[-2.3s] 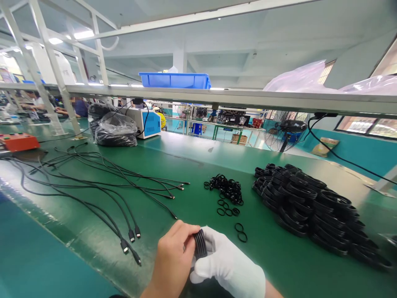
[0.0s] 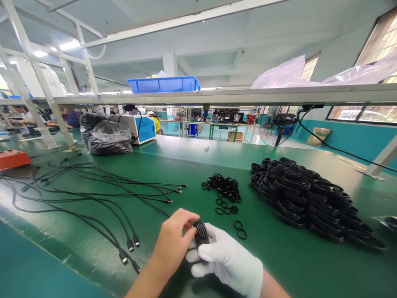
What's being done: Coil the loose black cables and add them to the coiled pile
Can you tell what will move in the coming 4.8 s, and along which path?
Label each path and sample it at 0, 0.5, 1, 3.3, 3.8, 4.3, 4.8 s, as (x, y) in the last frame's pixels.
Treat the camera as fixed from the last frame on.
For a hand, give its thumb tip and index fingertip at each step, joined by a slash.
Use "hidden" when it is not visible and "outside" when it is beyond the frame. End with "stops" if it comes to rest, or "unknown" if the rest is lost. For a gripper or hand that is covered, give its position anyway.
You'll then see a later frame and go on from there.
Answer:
black USB cable: hidden hidden hidden hidden (132, 193) (121, 200) (116, 234)
left hand: (191, 226)/(198, 223) (196, 242)/(196, 251) (194, 232)/(199, 220) (192, 243)/(196, 242) (155, 193)/(153, 189) (166, 205)/(163, 205) (172, 223)/(159, 233)
right hand: (201, 253)/(192, 234) (197, 255)/(191, 236) (203, 239)/(187, 241) (219, 210)/(217, 202) (191, 242)/(186, 241) (194, 237)/(191, 236) (198, 232)/(199, 241)

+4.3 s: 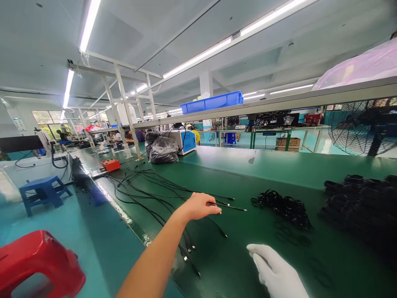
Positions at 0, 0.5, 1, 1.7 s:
black USB cable: (152, 199) (152, 199) (152, 199) (238, 252)
black USB cable: (195, 199) (194, 226) (180, 205) (180, 205)
left hand: (220, 211)/(216, 210) (227, 231)/(214, 237) (194, 215)/(194, 209) (226, 250)/(235, 252)
right hand: (256, 252)/(250, 250) (260, 248)/(262, 259) (258, 253)/(256, 256) (251, 270)/(245, 281)

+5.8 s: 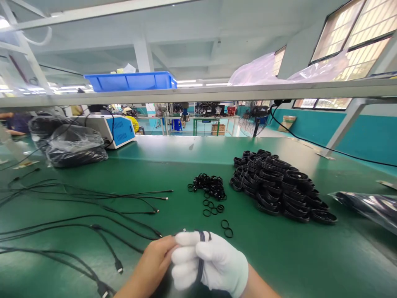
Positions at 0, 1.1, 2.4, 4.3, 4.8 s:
black USB cable: (201, 258) (195, 261) (191, 255) (208, 272) (193, 268)
left hand: (178, 245)/(185, 254) (174, 251)/(177, 263) (186, 253)/(181, 258) (200, 266)/(212, 258) (183, 250)/(199, 252)
right hand: (203, 253)/(186, 248) (195, 242)/(182, 234) (187, 268)/(175, 287) (202, 284)/(190, 280) (203, 254)/(197, 225)

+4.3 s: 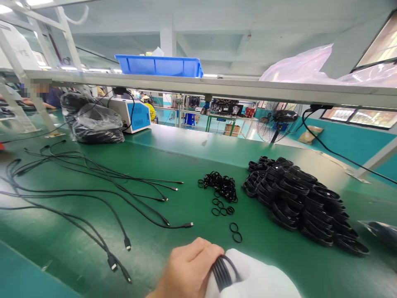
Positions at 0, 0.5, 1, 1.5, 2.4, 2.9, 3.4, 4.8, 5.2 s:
black USB cable: (222, 272) (204, 263) (203, 251) (205, 246) (200, 254) (197, 272) (224, 227) (213, 233) (205, 241)
small black rubber band: (237, 238) (237, 238) (237, 238) (237, 238) (237, 238) (237, 238) hidden (186, 256) (189, 242)
left hand: (214, 264)/(227, 259) (195, 243)/(211, 248) (193, 240)/(210, 249) (199, 243)/(200, 235) (189, 246)/(203, 246) (208, 227)/(209, 229) (214, 219)/(207, 223) (181, 253)/(181, 255) (181, 253)/(195, 233)
right hand: (217, 283)/(201, 275) (217, 252)/(210, 220) outside/(181, 249) (191, 265)/(184, 259) (189, 285)/(192, 279) (188, 283)/(180, 280) (206, 242)/(202, 228) (203, 243)/(202, 228) (193, 264)/(187, 231)

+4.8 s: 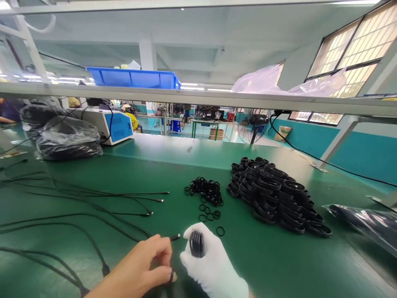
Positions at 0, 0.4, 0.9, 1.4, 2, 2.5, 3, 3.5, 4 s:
black USB cable: (197, 244) (191, 254) (183, 269) (185, 253) (194, 257) (189, 258) (181, 248) (183, 251) (182, 258)
small black rubber band: (171, 275) (173, 258) (188, 282) (174, 256) (184, 258) hidden hidden hidden hidden
left hand: (166, 272)/(165, 275) (166, 272)/(180, 247) (184, 297)/(183, 269) (173, 261)/(177, 274) (180, 254)/(181, 254) (177, 250)/(187, 229) (184, 234)/(185, 232) (184, 249)/(179, 255) (171, 252)/(182, 240)
right hand: (188, 256)/(187, 241) (178, 282)/(172, 246) (175, 290)/(186, 226) (182, 286)/(175, 256) (192, 287)/(183, 252) (193, 285)/(165, 255) (170, 266)/(172, 248) (174, 282)/(172, 249) (176, 289)/(168, 259)

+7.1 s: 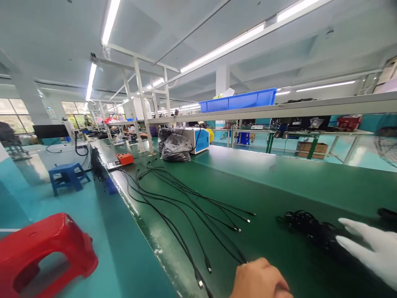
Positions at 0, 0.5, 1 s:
black USB cable: (189, 206) (207, 223) (277, 269)
left hand: (281, 292)/(280, 285) (225, 249)/(231, 248) (269, 267)/(278, 274)

